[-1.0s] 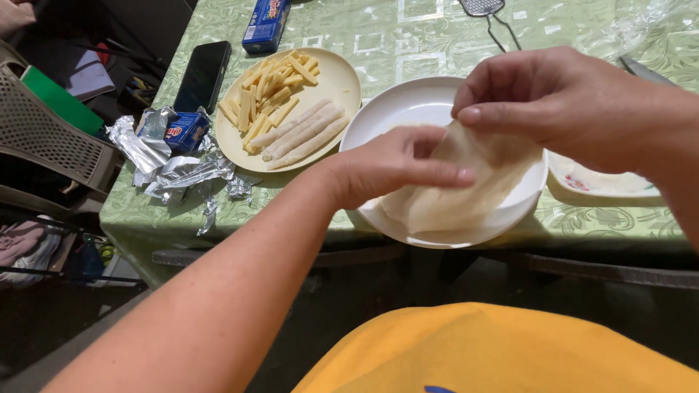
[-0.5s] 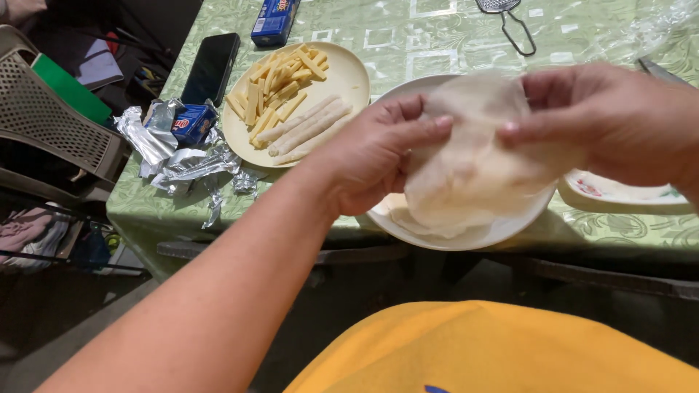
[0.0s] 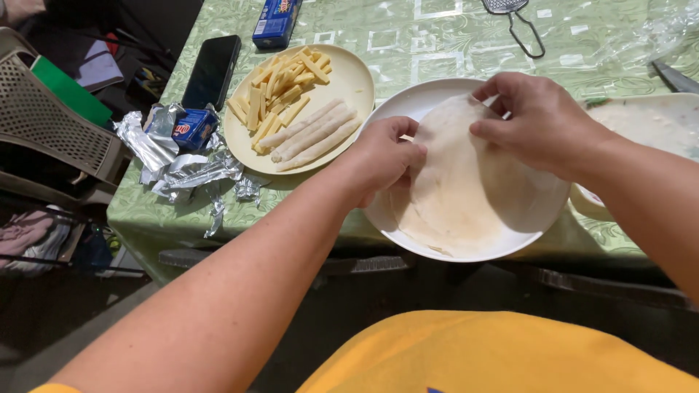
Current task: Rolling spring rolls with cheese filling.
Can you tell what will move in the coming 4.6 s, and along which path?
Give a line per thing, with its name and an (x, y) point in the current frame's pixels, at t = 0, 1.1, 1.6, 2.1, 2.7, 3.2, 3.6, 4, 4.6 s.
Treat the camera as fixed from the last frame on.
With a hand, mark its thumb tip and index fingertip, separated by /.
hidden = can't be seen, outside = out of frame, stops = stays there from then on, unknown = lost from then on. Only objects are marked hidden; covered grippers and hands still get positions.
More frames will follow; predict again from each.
thin round spring roll wrapper: (459, 166) (496, 160) (476, 37) (445, 178) (449, 180) (449, 181) (446, 177) (436, 180) (444, 178)
left hand: (428, 149)/(432, 141) (465, 138)/(469, 90) (445, 45)/(453, 34) (448, 225)/(454, 220) (445, 228)/(449, 223) (444, 228)/(446, 226) (443, 225)/(443, 223) (447, 232)/(447, 226) (443, 228)/(443, 225)
right hand: (474, 129)/(478, 103) (508, 103)/(487, 110) (503, 47)/(497, 44) (504, 217)/(500, 191) (598, 203)/(612, 159) (607, 185)/(621, 139) (569, 173)/(570, 125) (443, 161)/(443, 118) (525, 151)/(526, 109)

